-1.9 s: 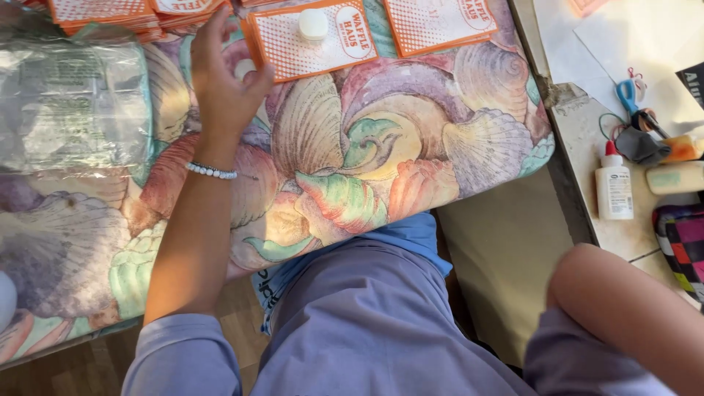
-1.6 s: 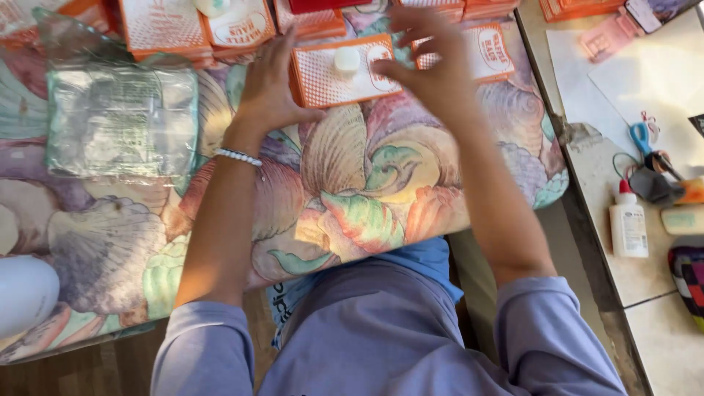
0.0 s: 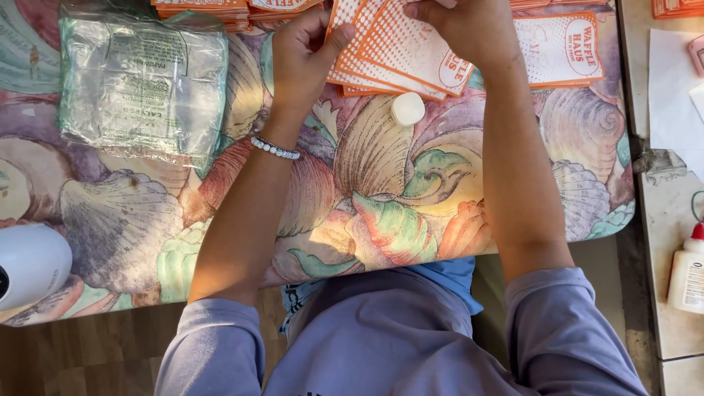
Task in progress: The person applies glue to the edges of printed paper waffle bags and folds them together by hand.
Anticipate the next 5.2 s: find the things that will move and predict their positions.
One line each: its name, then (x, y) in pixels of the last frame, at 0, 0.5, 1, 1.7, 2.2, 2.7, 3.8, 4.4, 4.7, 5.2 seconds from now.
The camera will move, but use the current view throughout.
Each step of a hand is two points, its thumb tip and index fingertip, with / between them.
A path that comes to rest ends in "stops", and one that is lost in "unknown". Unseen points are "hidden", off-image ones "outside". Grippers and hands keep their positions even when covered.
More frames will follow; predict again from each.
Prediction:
small white round cap: (408, 108) (408, 108) (408, 108) (408, 108) (408, 108) (408, 108) (408, 108) (425, 72) (403, 53) (403, 53)
orange and white paper waffle bag: hidden hidden hidden hidden hidden hidden (371, 161) (314, 162) (344, 177) (396, 183)
left hand: (353, 26)/(344, 39) (346, 18)/(350, 31) (340, 24)/(327, 21) (363, 107)/(345, 58) (361, 60)/(356, 64) (361, 60)/(357, 43) (336, 156)/(346, 128) (263, 156)/(277, 143) (294, 174)/(312, 164) (345, 219)/(308, 143)

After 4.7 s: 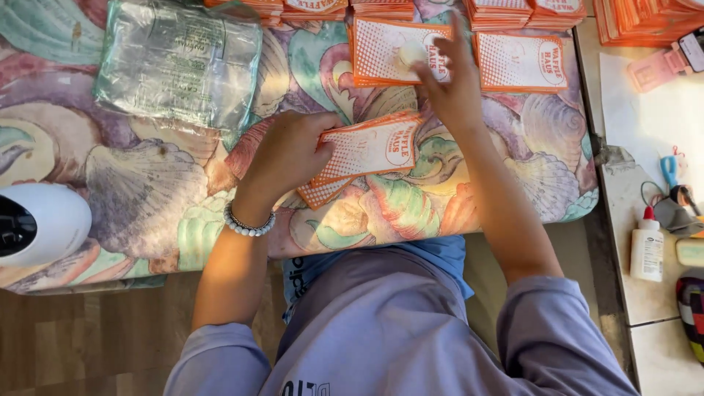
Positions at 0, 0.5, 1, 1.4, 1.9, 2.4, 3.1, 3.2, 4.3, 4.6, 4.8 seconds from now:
orange and white paper waffle bag: (365, 150) (409, 157) (419, 169) (414, 160) (420, 182) (422, 179) (399, 150) (407, 148) (448, 135) (456, 135) (453, 133)
orange and white paper waffle bag: hidden hidden hidden hidden hidden hidden (349, 127) (347, 136) (323, 142) stops
left hand: (322, 144)/(337, 138) (369, 181)/(345, 108) (364, 190)/(337, 131) (360, 181)/(349, 133) (381, 204)/(377, 147) (407, 226)/(389, 142) (359, 157)/(353, 148) (345, 156)/(339, 144) (377, 208)/(392, 184) (368, 203)/(381, 187) (367, 203)/(380, 187)
right hand: (413, 64)/(456, 15) (421, 175)/(471, 122) (437, 174)/(468, 135) (426, 176)/(453, 136) (428, 192)/(455, 138) (445, 186)/(456, 123) (395, 154)/(403, 136) (407, 153)/(414, 141) (454, 135)/(461, 146) (464, 141)/(470, 135) (462, 137)/(469, 129)

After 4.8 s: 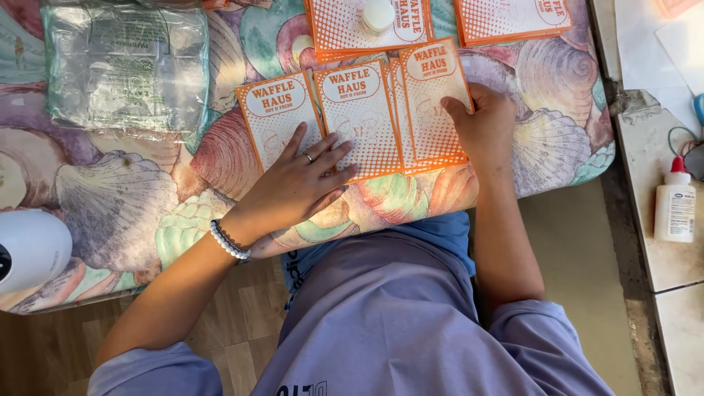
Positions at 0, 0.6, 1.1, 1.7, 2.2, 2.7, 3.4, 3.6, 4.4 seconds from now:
white glue bottle with red nozzle: (674, 208) (674, 208) (674, 208) (674, 208) (674, 208) (674, 208) (674, 208) (674, 208) outside
orange and white paper waffle bag: (438, 100) (518, 90) (506, 85) (547, 109) (543, 125) (530, 122) (544, 130) stops
orange and white paper waffle bag: hidden (497, 109) (524, 95) stops
left hand: (342, 192)/(356, 172) (404, 189)/(424, 166) (412, 186)/(429, 162) (473, 196)/(495, 160) (479, 189)/(496, 154) (494, 193)/(511, 162) (484, 194)/(492, 168) (486, 192)/(496, 166) (484, 184)/(495, 167)
right hand: (448, 104)/(455, 93) (527, 87)/(533, 99) (513, 85)/(513, 96) (536, 153)/(563, 115) (525, 173)/(526, 166) (535, 166)/(551, 153) (625, 166)/(638, 154) (656, 186)/(679, 175) outside

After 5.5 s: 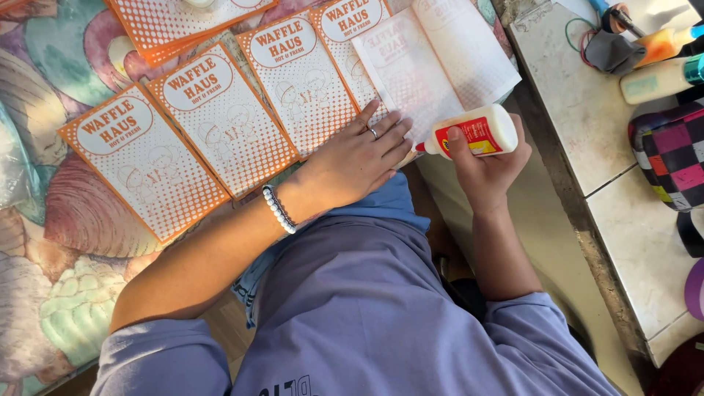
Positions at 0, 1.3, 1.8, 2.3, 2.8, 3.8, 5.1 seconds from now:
white glue bottle with red nozzle: (474, 133) (505, 118) (516, 116) (518, 114) (512, 125) (550, 105) (513, 132)
orange and white paper waffle bag: (424, 72) (424, 72) (424, 72) (424, 72) (424, 72) (424, 72) (395, 88)
left hand: (399, 172)/(412, 142) (396, 166)/(408, 143) (394, 168)/(406, 145) (393, 166)/(408, 145) (391, 172)/(410, 145) (394, 175)/(412, 143) (381, 143)/(392, 122)
right hand: (452, 134)/(480, 124) (494, 110)/(512, 108) (505, 108)/(523, 107) (511, 102)/(533, 104) (505, 113)/(514, 124) (549, 94)/(547, 106) (498, 125)/(511, 118)

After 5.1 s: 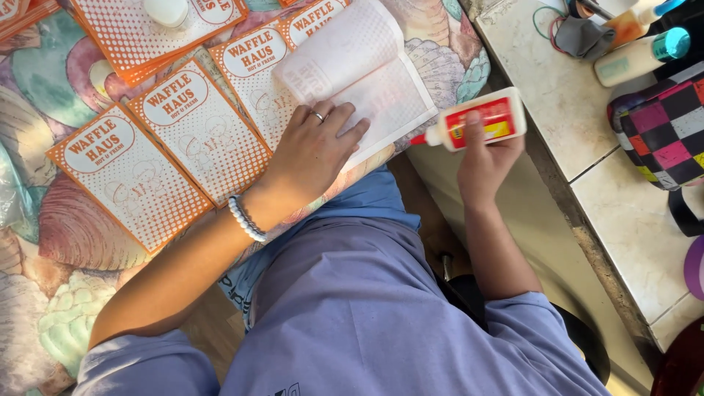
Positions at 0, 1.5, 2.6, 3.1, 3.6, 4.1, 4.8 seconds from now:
white glue bottle with red nozzle: (480, 122) (432, 138) (486, 93) (495, 93) (495, 97) (496, 90) (607, 126)
orange and white paper waffle bag: (363, 88) (342, 91) (342, 91) (342, 91) (342, 91) (342, 91) (353, 91)
left hand: (357, 143)/(366, 122) (339, 163)/(344, 136) (342, 162)/(342, 137) (342, 161)/(344, 136) (342, 161)/(343, 136) (341, 158)/(344, 135) (332, 99)/(282, 26)
right hand: (472, 117)/(485, 110) (415, 135)/(436, 123) (475, 81)/(502, 79) (485, 80)/(509, 76) (484, 86)/(507, 83) (483, 79)/(511, 74) (601, 115)/(636, 118)

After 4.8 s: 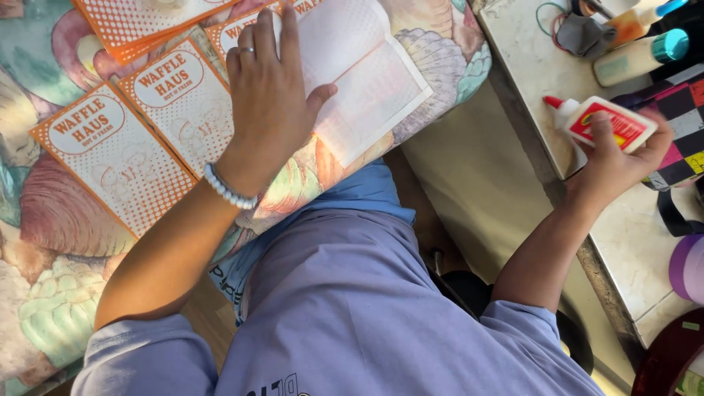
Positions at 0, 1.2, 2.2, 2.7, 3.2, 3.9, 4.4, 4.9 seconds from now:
white glue bottle with red nozzle: (607, 125) (576, 131) stops
orange and white paper waffle bag: (357, 79) (349, 78) (402, 115) (394, 122) (398, 181) (361, 190) (303, 180) (292, 193)
left hand: (335, 88)/(287, 7) (340, 103)/(316, 57) (397, 166)/(410, 129) (372, 147)/(345, 100) (380, 160)/(367, 134) (325, 175)/(310, 172) (294, 153)/(293, 151) (257, 164)/(256, 170)
right hand: (602, 114)/(637, 118) (451, 61)/(461, 41) (471, 133)/(493, 104) (413, 132)/(473, 85) (418, 188)/(496, 78) (414, 157)/(451, 126) (301, 159)/(303, 154) (347, 135)/(352, 132)

